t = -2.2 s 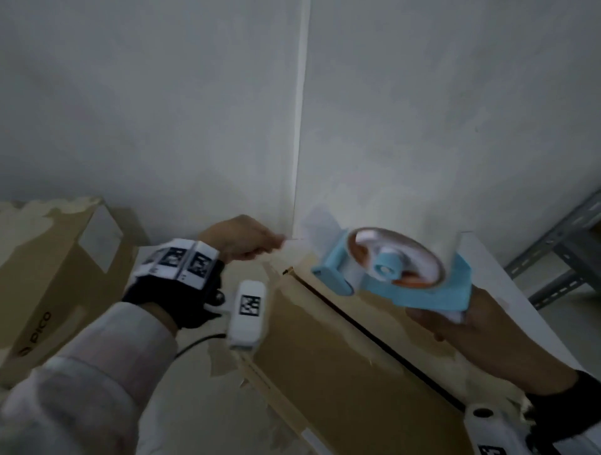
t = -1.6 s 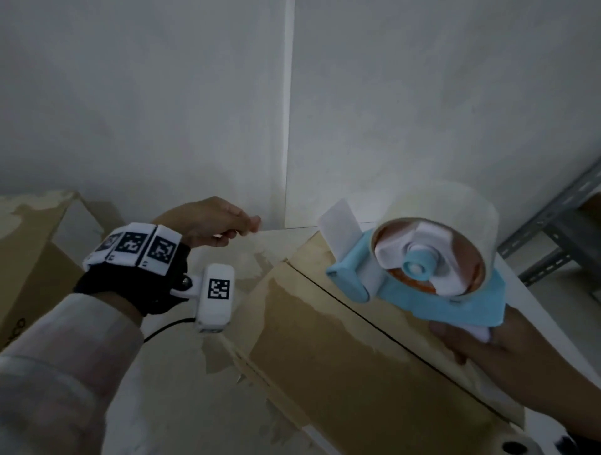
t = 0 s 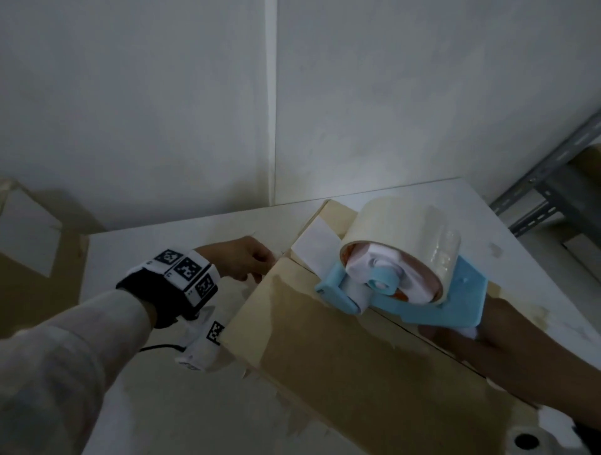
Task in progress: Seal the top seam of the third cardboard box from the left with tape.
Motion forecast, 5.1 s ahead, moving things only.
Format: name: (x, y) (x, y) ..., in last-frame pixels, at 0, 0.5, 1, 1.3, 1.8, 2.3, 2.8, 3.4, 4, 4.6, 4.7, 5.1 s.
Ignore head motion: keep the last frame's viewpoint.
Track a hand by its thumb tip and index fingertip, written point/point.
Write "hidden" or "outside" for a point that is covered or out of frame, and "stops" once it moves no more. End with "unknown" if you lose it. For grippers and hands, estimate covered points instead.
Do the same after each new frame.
blue and white tape dispenser: hidden hidden (388, 265) (386, 264) (375, 261) (385, 273) (567, 366) outside (479, 341) (492, 367) (505, 391) (466, 376)
cardboard box with torn top flaps: (376, 347) (376, 347) (376, 347) (376, 347) (376, 347) (376, 347) (374, 336) (375, 334) (315, 321) stops
left hand: (273, 270)/(277, 278) (268, 284)/(275, 266) (287, 246)/(275, 295) (273, 255)/(266, 231) (331, 323)/(323, 257) (321, 305)/(311, 254) (323, 310)/(315, 246) (319, 297)/(313, 248) (400, 367)/(366, 290) (390, 358)/(375, 293) stops

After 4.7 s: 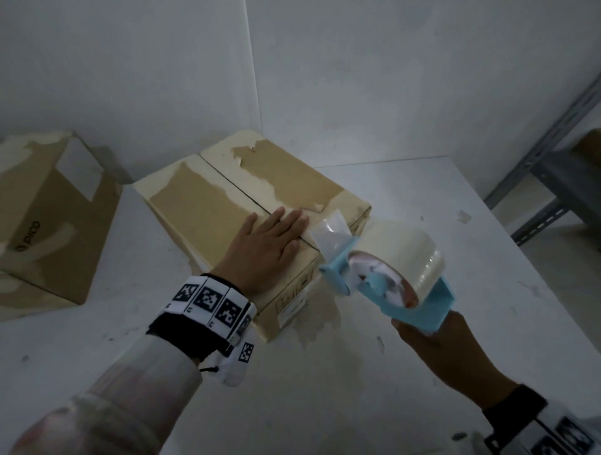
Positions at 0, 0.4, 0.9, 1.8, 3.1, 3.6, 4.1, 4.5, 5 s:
blue and white tape dispenser: (387, 275) (377, 280) (433, 296) (412, 279) (406, 266) stops
left hand: (296, 241)/(307, 211) (296, 241)/(305, 209) (296, 243)/(304, 210) (297, 244)/(303, 210) (282, 233)/(287, 210) (203, 185)/(185, 170) (208, 200)/(207, 207) (203, 179)/(203, 198) (204, 189)/(180, 169)
right hand: (384, 319)/(404, 326) (383, 323)/(395, 330) (429, 342)/(443, 317) (409, 303)/(432, 280) (338, 272)/(357, 235) (311, 261)/(315, 246) (228, 171)/(235, 150) (213, 177)/(220, 157) (229, 222)/(238, 191)

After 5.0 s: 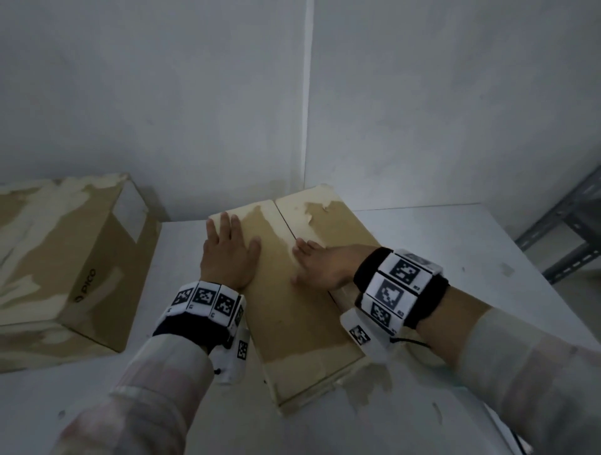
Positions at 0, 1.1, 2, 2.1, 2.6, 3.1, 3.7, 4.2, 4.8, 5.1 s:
blue and white tape dispenser: (488, 346) (488, 346) (488, 346) (488, 346) (488, 346) (488, 346) (488, 346) (488, 346) (502, 319) (539, 272)
cardboard box with torn top flaps: (305, 281) (305, 281) (305, 281) (305, 281) (305, 281) (305, 281) (356, 290) (374, 332) stops
left hand: (256, 238)/(232, 217) (256, 238)/(236, 229) (252, 237)/(234, 229) (252, 238)/(233, 221) (250, 235)/(233, 216) (264, 251)/(236, 228) (297, 272)/(271, 252) (292, 289)/(274, 258) (286, 291)/(271, 266) (329, 268)/(330, 250)
right hand: (289, 279)/(294, 244) (299, 320)/(309, 266) (315, 341)/(323, 273) (323, 361)/(327, 284) (337, 355)/(343, 308) (385, 344)/(383, 303) (383, 341)/(390, 306) (449, 364)/(484, 336) (488, 376)/(510, 352) (503, 326)/(514, 320)

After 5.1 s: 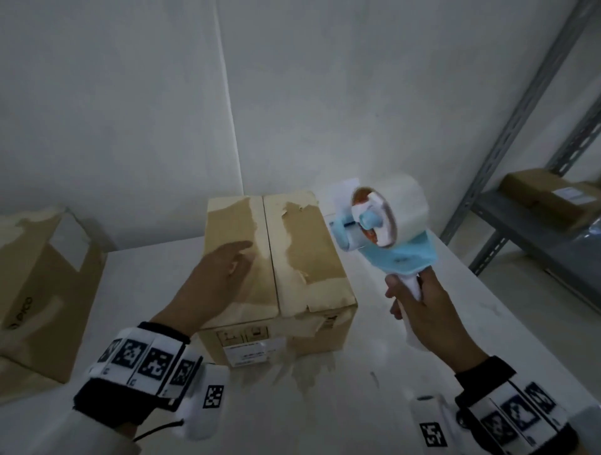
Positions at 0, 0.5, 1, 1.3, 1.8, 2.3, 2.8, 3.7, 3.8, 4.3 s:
blue and white tape dispenser: (387, 225) (313, 215) (277, 230) (261, 249) (256, 271) (329, 265) (301, 272) (296, 281) stops
left hand: (250, 255)/(253, 242) (244, 233)/(266, 251) (235, 285)/(241, 280) (219, 290)/(221, 281) (217, 304)/(219, 291) (203, 314)/(203, 312) (181, 315)/(183, 320) (193, 318)/(193, 327) (197, 328)/(194, 341) (185, 302)/(201, 292)
right hand: (387, 277)/(394, 271) (338, 272)/(323, 255) (321, 281)/(306, 264) (306, 294)/(291, 266) (302, 309)/(288, 276) (361, 310)/(355, 282) (332, 306)/(331, 282) (339, 317)/(324, 287) stops

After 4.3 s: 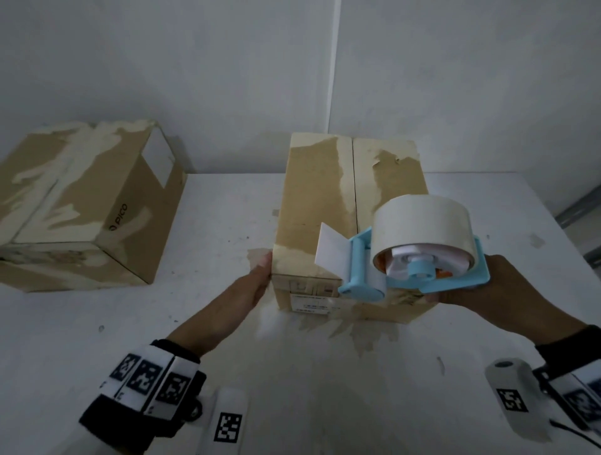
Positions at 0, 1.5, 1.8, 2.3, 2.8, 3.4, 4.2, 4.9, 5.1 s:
blue and white tape dispenser: (418, 254) (572, 274) (577, 280) (572, 285) (563, 310) (485, 305) (487, 296) stops
cardboard box with torn top flaps: (351, 220) (371, 222) (368, 220) (370, 213) (370, 213) (370, 213) (367, 215) (362, 211) (363, 209)
left hand: (269, 247)/(281, 238) (297, 239)/(306, 239) (294, 235)/(302, 235) (372, 269)/(355, 253) (382, 300)/(386, 263) (383, 283)/(376, 264) (343, 250)/(336, 243) (310, 259)/(315, 238) (288, 251)/(293, 231)
right hand: (449, 308)/(424, 268) (587, 320)/(544, 277) outside/(563, 292) (584, 336)/(539, 307) (568, 349)/(594, 343) (500, 378)/(518, 352) (421, 264)/(414, 256) (388, 270)/(402, 249) (410, 274)/(423, 256)

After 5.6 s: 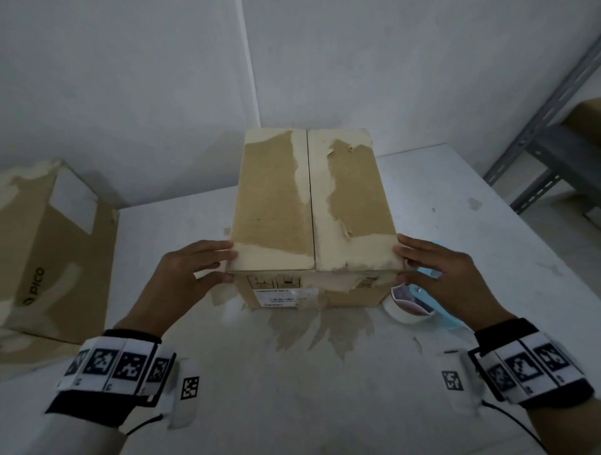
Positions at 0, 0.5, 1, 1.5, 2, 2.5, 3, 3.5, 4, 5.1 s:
cardboard box with torn top flaps: (312, 216) (312, 216) (304, 210) (300, 209) (287, 223) (285, 228) (286, 228) (288, 228) (288, 226) (281, 240)
left hand: (232, 279)/(238, 251) (222, 272)/(223, 262) (224, 266)/(214, 252) (222, 260)/(209, 247) (191, 235)/(193, 235) (194, 235)/(185, 237) (198, 237)/(197, 241) (182, 238)/(166, 235) (177, 234)/(174, 229) (133, 244)/(175, 250)
right hand: (398, 277)/(397, 241) (408, 264)/(404, 259) (387, 263)/(390, 257) (367, 272)/(364, 238) (331, 306)/(334, 274) (322, 315)/(326, 283) (326, 319)/(329, 282) (357, 220)/(366, 194) (349, 222)/(359, 196) (342, 242)/(353, 210)

